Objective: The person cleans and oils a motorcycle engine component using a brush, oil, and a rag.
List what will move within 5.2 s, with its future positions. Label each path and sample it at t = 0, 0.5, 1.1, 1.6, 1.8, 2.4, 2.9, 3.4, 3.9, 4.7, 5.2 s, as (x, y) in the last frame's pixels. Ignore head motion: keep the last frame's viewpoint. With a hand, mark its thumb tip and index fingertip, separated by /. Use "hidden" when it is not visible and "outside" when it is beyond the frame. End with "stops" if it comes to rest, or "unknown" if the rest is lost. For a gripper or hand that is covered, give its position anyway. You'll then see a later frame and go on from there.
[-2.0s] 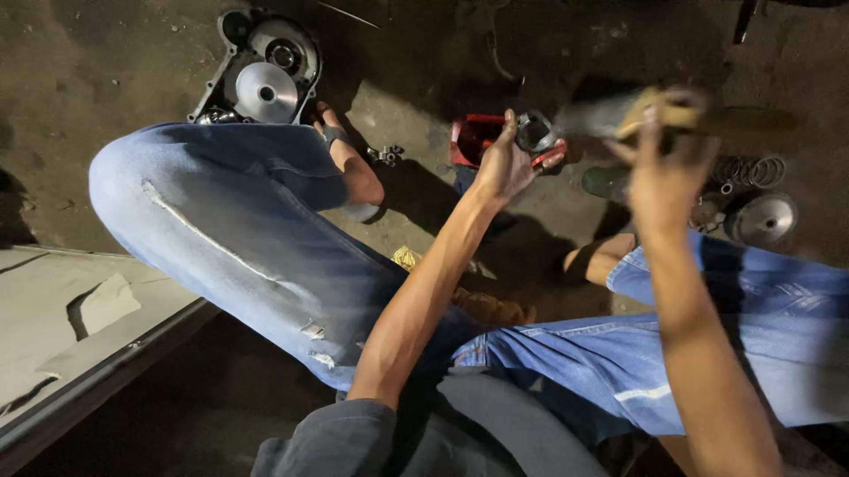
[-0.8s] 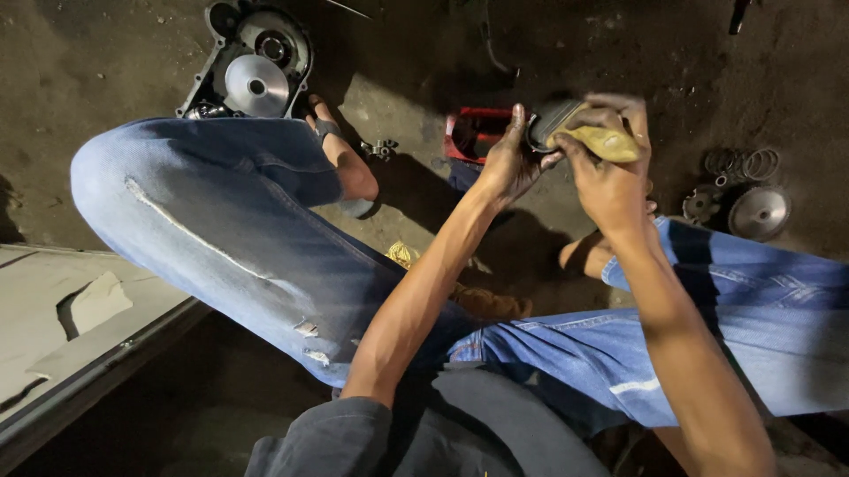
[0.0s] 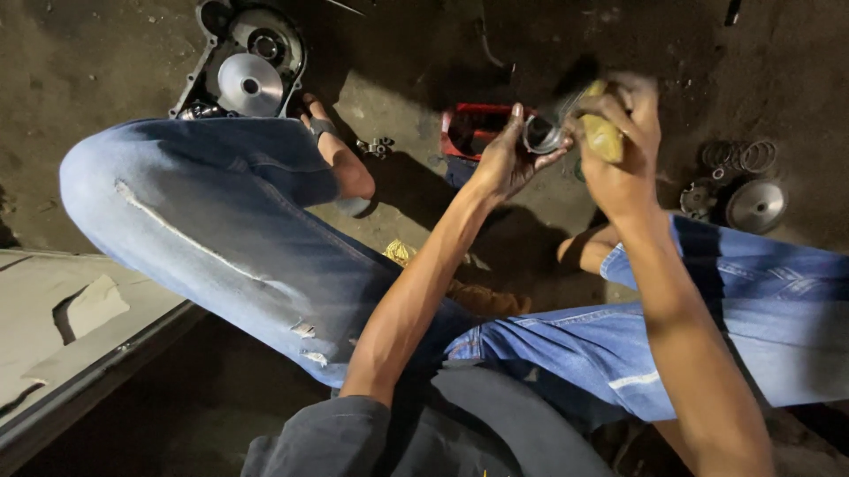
paintbrush with yellow wooden handle: (592, 117) (587, 116) (598, 117) (599, 116) (605, 119) (609, 123) (599, 117) (653, 96) (586, 147) (635, 103) (641, 96)
left hand: (515, 106)/(551, 118) (520, 111)/(553, 124) (510, 106)/(538, 115) (510, 110)/(541, 124) (509, 109)/(544, 124) (509, 107)/(539, 122) (519, 110)/(557, 121) (514, 111)/(554, 110) (511, 116)/(536, 106) (554, 145)/(525, 102) (548, 147)/(531, 101)
right hand: (568, 117)/(581, 110) (567, 117)/(586, 95) (570, 124)/(579, 125) (574, 118)/(586, 106) (576, 117)/(588, 118) (586, 126)/(604, 121) (571, 126)/(587, 120) (642, 110)/(663, 89) (561, 152)/(570, 138) (646, 112)/(641, 111) (634, 101)/(639, 97)

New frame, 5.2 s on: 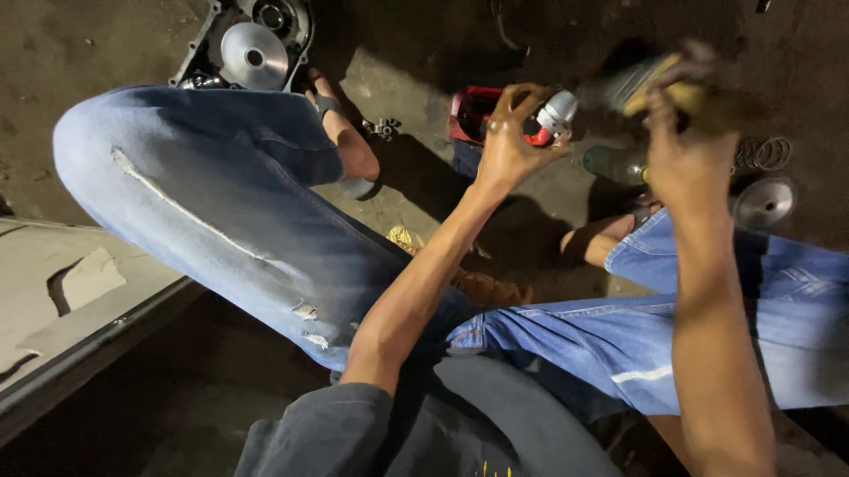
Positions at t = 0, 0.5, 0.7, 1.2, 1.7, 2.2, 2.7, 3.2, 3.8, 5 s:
small silver cup-shaped engine part: (557, 111) (558, 102) (563, 104) (558, 107) (555, 109) (547, 111) (552, 109) (563, 120) (562, 120) (566, 127)
paintbrush with yellow wooden handle: (663, 87) (634, 92) (649, 90) (640, 115) (656, 106) (641, 115) (657, 130) (687, 83) (677, 105) (668, 105)
left hand: (562, 138)/(547, 89) (569, 140)/(545, 89) (568, 126)/(556, 81) (564, 126)/(563, 92) (571, 128)/(573, 85) (563, 133)/(558, 86) (539, 132)/(563, 79) (547, 137)/(571, 95) (576, 147)/(576, 100) (570, 152)/(575, 106)
right hand: (656, 92)/(661, 88) (635, 93)/(653, 74) (647, 101)/(656, 93) (628, 119)/(647, 102) (654, 104)/(670, 92) (646, 122)/(665, 97) (656, 123)/(654, 112) (695, 102)/(698, 115) (687, 120)/(698, 118) (673, 108)/(684, 93)

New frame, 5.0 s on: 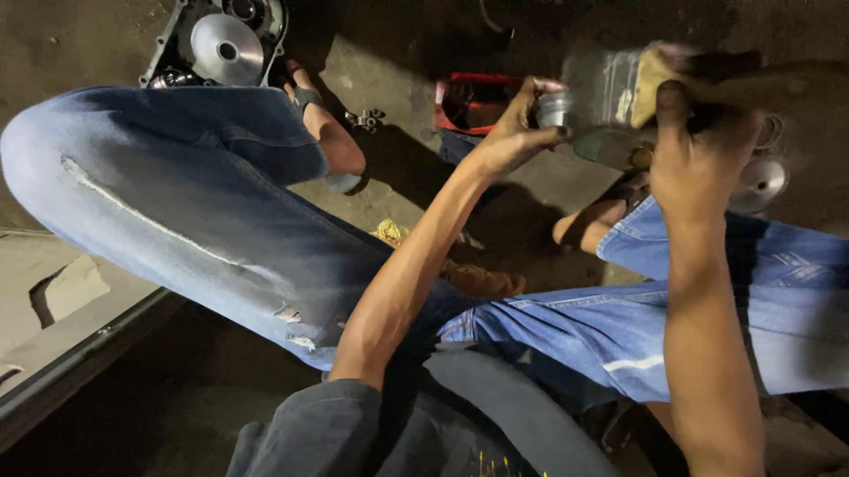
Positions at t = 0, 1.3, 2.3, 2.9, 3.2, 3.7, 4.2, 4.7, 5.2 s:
small silver cup-shaped engine part: (553, 110) (552, 104) (580, 124) (554, 93) (542, 98) (550, 97) (537, 96) (518, 93) (534, 109)
paintbrush with yellow wooden handle: (658, 86) (658, 72) (688, 56) (660, 90) (640, 106) (666, 73) (640, 82) (610, 117) (600, 111)
left hand: (557, 136)/(562, 87) (527, 83)/(562, 96) (557, 82)/(593, 100) (529, 54)/(567, 73) (518, 58)/(554, 61) (504, 65)/(549, 86) (523, 80)/(552, 75) (494, 71)/(520, 69) (514, 80)/(532, 66)
right hand: (664, 89)/(675, 72) (679, 93)/(684, 79) (718, 80)/(759, 66) (671, 103)/(679, 82) (646, 112)/(650, 109) (686, 82)/(703, 58) (648, 95)/(652, 77) (611, 110)/(622, 90) (581, 115)/(584, 92)

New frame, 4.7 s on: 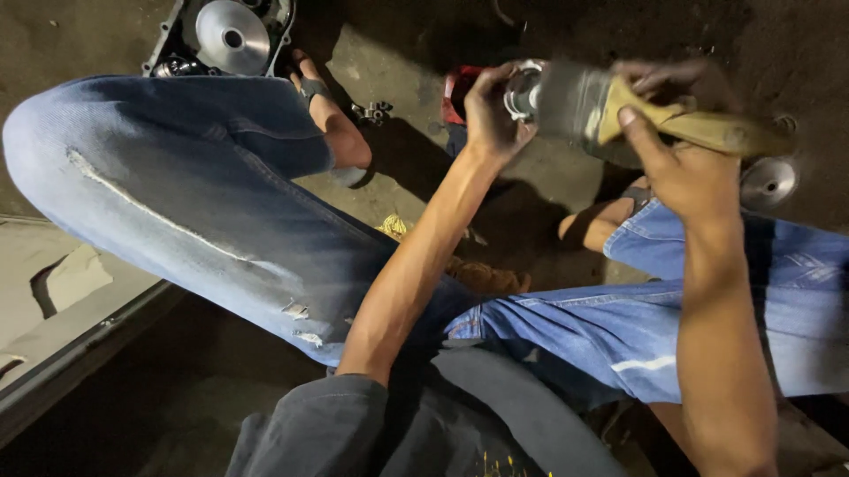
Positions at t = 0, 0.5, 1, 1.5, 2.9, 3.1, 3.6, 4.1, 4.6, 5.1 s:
small silver cup-shaped engine part: (527, 90) (541, 106) (535, 82) (527, 79) (498, 102) (502, 89) (501, 101) (507, 91) (514, 89) (525, 88)
paintbrush with yellow wooden handle: (634, 114) (631, 105) (615, 114) (620, 121) (556, 145) (547, 157) (539, 155) stops
clear plastic bottle with yellow cap: (618, 152) (618, 152) (618, 152) (618, 152) (618, 152) (618, 152) (643, 147) (547, 169) hidden hidden
left hand: (503, 67)/(530, 65) (522, 76)/(541, 63) (514, 61)/(523, 44) (520, 74)/(529, 52) (486, 73)/(484, 74) (476, 62)/(493, 65) (469, 74)/(510, 77) (483, 81)/(507, 71) (489, 76)/(518, 67) (502, 84)/(523, 75)
right hand: (624, 109)/(636, 89) (592, 114)/(596, 90) (604, 114)/(606, 101) (598, 125)/(599, 118) (560, 166)/(555, 161) (566, 178)/(553, 180) (589, 148)/(646, 154) (563, 197)/(587, 150) (567, 198)/(599, 152) (569, 197)/(611, 145)

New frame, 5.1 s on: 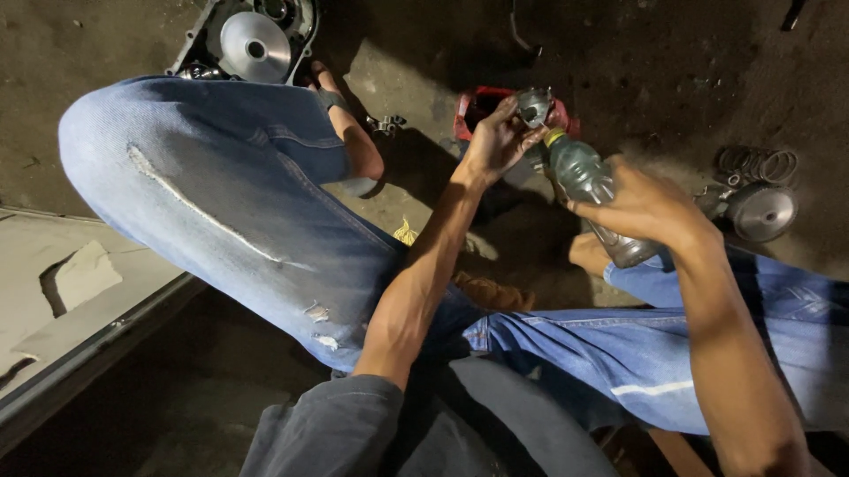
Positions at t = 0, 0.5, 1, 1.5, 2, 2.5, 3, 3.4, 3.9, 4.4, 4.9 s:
small silver cup-shaped engine part: (535, 106) (529, 114) (536, 115) (541, 107) (536, 99) (546, 103) (536, 101) (534, 106) (549, 95) (555, 101) (552, 104)
clear plastic bottle with yellow cap: (600, 196) (608, 196) (612, 198) (616, 198) (614, 195) (609, 190) (616, 191) (618, 185) (629, 182) stops
left hand: (512, 101)/(533, 93) (547, 131)/(529, 92) (550, 132)/(517, 91) (547, 129)/(528, 91) (520, 105)/(526, 109) (527, 100)/(531, 88) (515, 92)/(548, 101) (512, 98)/(548, 113) (533, 99)/(534, 71) (565, 125)/(533, 77) (557, 136)/(535, 86)
right hand: (575, 212)/(617, 164) (585, 213)/(612, 171) (586, 215)/(616, 176) (593, 214)/(618, 180) (590, 209)/(610, 177) (583, 209)/(611, 164) (592, 211)/(613, 184) (594, 206)/(622, 159) (610, 199)/(640, 162) (605, 194)/(642, 158) (607, 192)/(630, 177)

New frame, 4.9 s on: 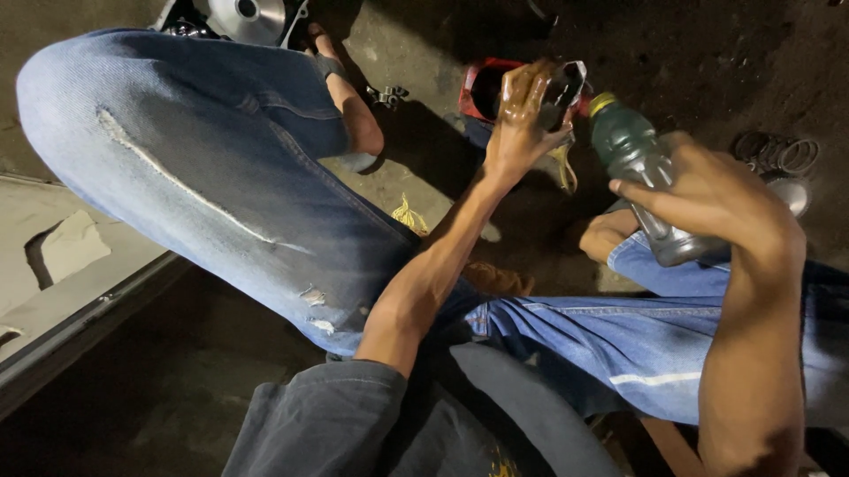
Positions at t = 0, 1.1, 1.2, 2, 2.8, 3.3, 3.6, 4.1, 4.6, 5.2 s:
small silver cup-shaped engine part: (565, 90) (580, 81) (583, 80) (580, 80) (595, 92) (594, 78) (597, 82) (604, 89) (566, 63) (536, 97)
clear plastic bottle with yellow cap: (647, 178) (644, 173) (653, 171) (657, 188) (681, 194) (678, 187) (677, 189) (690, 180) (652, 163) (654, 138)
left hand: (567, 125)/(549, 69) (583, 108)/(544, 61) (584, 99)/(554, 65) (554, 97)/(551, 68) (571, 115)/(569, 63) (600, 114)/(575, 55) (600, 124)/(590, 61) (599, 122)/(584, 64) (538, 76)/(555, 75) (550, 110)/(534, 73)
right hand: (619, 186)/(642, 172) (620, 185)/(644, 170) (622, 183)/(643, 165) (632, 199)/(656, 162) (652, 212)/(684, 171) (642, 199)/(668, 173) (643, 204)/(671, 161) (659, 187)/(673, 172) (635, 190)/(654, 134) (621, 145)/(690, 126)

